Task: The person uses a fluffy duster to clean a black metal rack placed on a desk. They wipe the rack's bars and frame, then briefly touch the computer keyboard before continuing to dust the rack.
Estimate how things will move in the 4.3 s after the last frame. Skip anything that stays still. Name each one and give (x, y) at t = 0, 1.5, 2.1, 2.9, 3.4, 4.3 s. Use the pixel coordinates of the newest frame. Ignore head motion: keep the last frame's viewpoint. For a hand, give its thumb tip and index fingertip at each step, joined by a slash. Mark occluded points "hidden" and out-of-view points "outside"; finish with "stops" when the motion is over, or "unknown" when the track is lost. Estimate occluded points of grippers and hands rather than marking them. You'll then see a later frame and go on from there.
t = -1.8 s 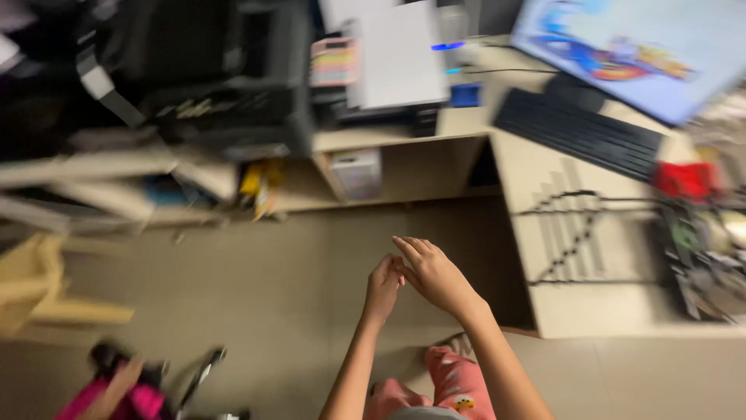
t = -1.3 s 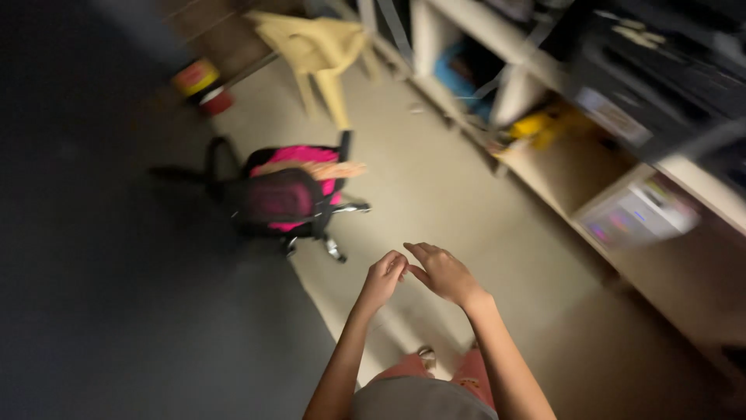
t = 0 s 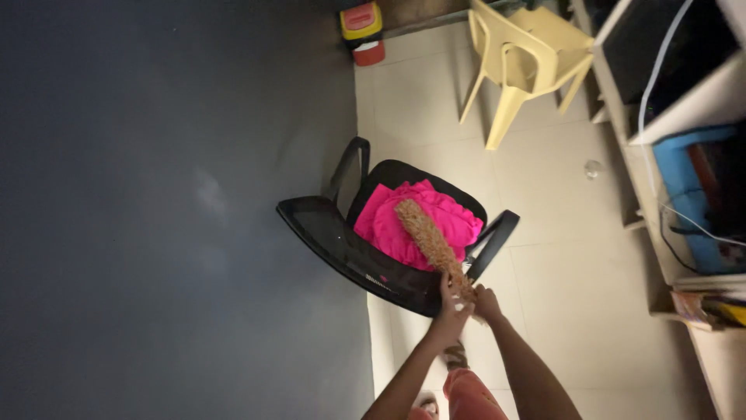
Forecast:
fluffy orange and white duster: (441, 257) outside hidden hidden hidden hidden
left hand: (472, 305)/(446, 272) outside outside outside outside unknown
right hand: (470, 304)/(467, 295) outside outside outside outside outside

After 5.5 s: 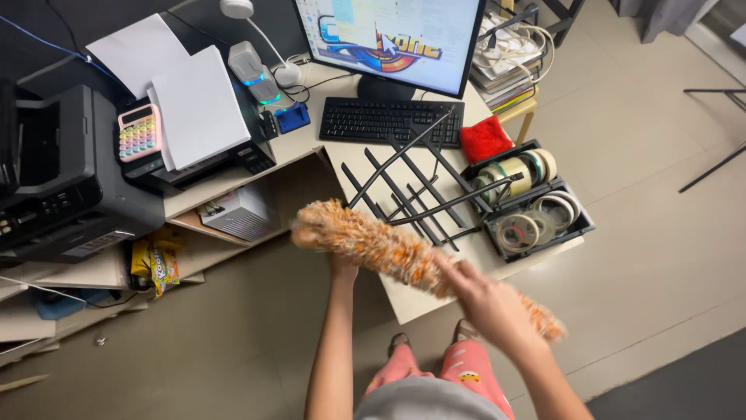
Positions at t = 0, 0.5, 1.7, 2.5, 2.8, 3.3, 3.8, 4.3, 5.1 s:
fluffy orange and white duster: (420, 265) (471, 218) (497, 221) (500, 244) (445, 281) (462, 292) (469, 284) (497, 207) (497, 205)
black metal rack: (414, 192) (416, 203) (412, 223) (406, 209) (406, 206) (409, 207) (419, 194) (416, 184) (404, 194)
left hand: (337, 219)/(351, 226) (322, 218)/(359, 222) (374, 231)/(353, 199) (327, 218)/(329, 184) (318, 216)/(324, 183) (339, 211)/(339, 186) (356, 210)/(343, 188) (354, 209)/(352, 190) (350, 220)/(350, 211)
right hand: (459, 293)/(440, 254) (481, 254)/(468, 226) (510, 249)/(517, 225) (503, 281)/(513, 252) (468, 318)/(467, 291) (482, 329)/(480, 304) (506, 307)/(487, 278) (537, 214)/(515, 197) (532, 181)/(501, 179)

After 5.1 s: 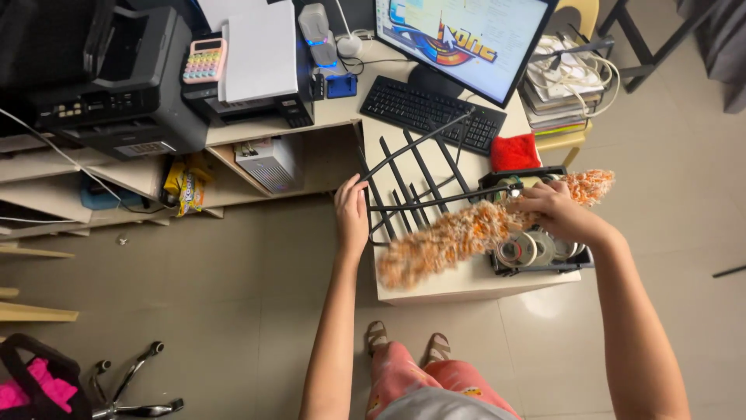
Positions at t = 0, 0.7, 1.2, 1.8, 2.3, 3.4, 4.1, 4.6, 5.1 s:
fluffy orange and white duster: (495, 224) (526, 221) (518, 210) (487, 223) (539, 177) (468, 197) (491, 220) (531, 214) (494, 218)
black metal rack: (422, 189) (429, 199) (431, 200) (433, 202) (426, 209) (435, 216) (423, 208) (423, 218) (421, 217)
left hand: (361, 192)/(364, 184) (389, 205)/(373, 190) (387, 209)/(373, 191) (349, 205)/(370, 192) (346, 205)/(359, 187) (345, 216)/(351, 189) (367, 216)/(365, 197) (399, 253)/(366, 197) (401, 245)/(350, 194)
right hand: (535, 214)/(506, 202) (580, 231)/(561, 217) (560, 215)/(534, 201) (517, 226)/(492, 212) (586, 202)/(570, 177) (502, 199)/(472, 188) (530, 197)/(510, 187) (571, 214)/(545, 202) (532, 218)/(508, 203)

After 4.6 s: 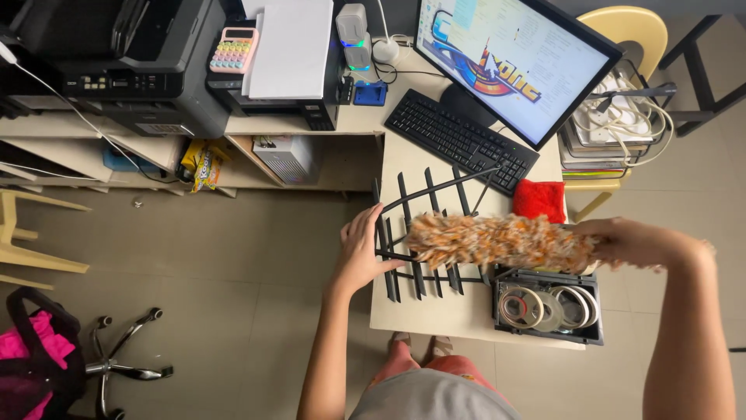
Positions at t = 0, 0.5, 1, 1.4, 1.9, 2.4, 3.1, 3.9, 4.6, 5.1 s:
fluffy orange and white duster: (548, 245) (508, 241) (481, 229) (533, 172) (465, 177) (440, 179) (469, 179) (536, 185) (561, 235) (549, 266)
black metal rack: (434, 233) (432, 233) (434, 233) (438, 238) (442, 241) (441, 246) (440, 243) (429, 239) (421, 239) (413, 260)
left hand: (404, 264)/(379, 204) (407, 257)/(363, 200) (411, 261)/(363, 200) (409, 259)/(355, 203) (411, 260)/(353, 206) (414, 266)/(360, 208) (413, 266)/(358, 209) (399, 263)/(346, 212) (344, 246)/(353, 242) (340, 251)/(344, 255)
right hand: (590, 253)/(565, 234) (548, 249)/(525, 229) (512, 230)/(489, 219) (562, 175)/(546, 164) (494, 175)/(471, 162) (472, 173)/(453, 166) (501, 179)/(482, 169) (568, 215)/(564, 189) (565, 281)/(575, 255) (546, 308)/(556, 284)

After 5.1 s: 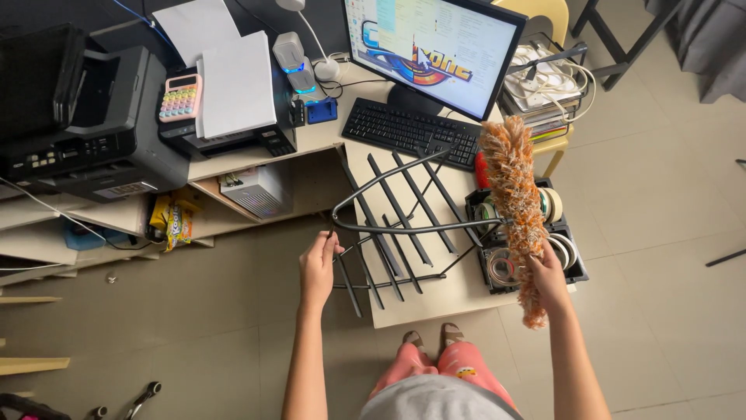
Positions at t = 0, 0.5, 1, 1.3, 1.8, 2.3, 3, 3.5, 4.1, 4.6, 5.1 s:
fluffy orange and white duster: (519, 216) (532, 208) (527, 216) (525, 224) (552, 234) (555, 225) (474, 197) (421, 238) (480, 230) (455, 230) (485, 208)
black metal rack: (399, 231) (425, 215) (426, 193) (439, 192) (448, 191) (438, 176) (408, 208) (402, 199) (411, 188) (412, 171) (424, 160)
left hand: (332, 236)/(336, 241) (393, 193)/(396, 206) (425, 134)/(432, 145) (435, 133)/(443, 138) (465, 190)/(461, 173) (441, 188)/(449, 187) (328, 187)/(347, 180) (334, 210)/(341, 197) (347, 181)/(360, 187) (348, 164)/(354, 168) (364, 151)/(371, 157)
right hand: (526, 253)/(530, 230) (529, 244)/(533, 224) (526, 255)/(532, 234) (527, 264)/(534, 241) (541, 269)/(554, 250) (542, 263)/(555, 244) (506, 251)/(507, 213) (456, 252)/(436, 236) (505, 263)/(496, 232) (476, 271)/(471, 237) (517, 231)/(505, 212)

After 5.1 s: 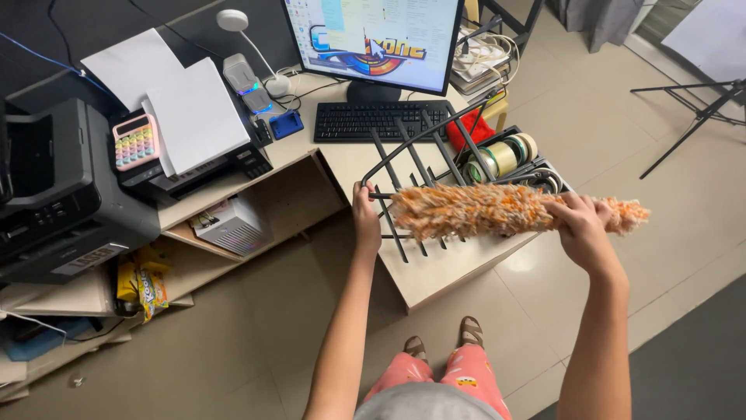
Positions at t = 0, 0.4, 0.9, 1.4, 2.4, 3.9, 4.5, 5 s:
fluffy orange and white duster: (515, 210) (518, 197) (490, 195) (456, 204) (479, 160) (505, 131) (524, 162) (632, 153)
black metal rack: (429, 181) (433, 182) (429, 185) (429, 190) (423, 210) (452, 214) (451, 214) (443, 213)
left hand: (362, 191)/(372, 195) (366, 188)/(377, 191) (363, 191)/(365, 187) (354, 187)/(363, 191) (350, 209)/(360, 192) (365, 229)/(369, 214) stops
right hand: (556, 223)/(539, 208) (561, 202)/(540, 188) (529, 198)/(511, 184) (501, 203)/(478, 190) (509, 168)/(482, 157) (531, 117)/(505, 123) (540, 162)/(510, 158) (673, 161)/(637, 148)

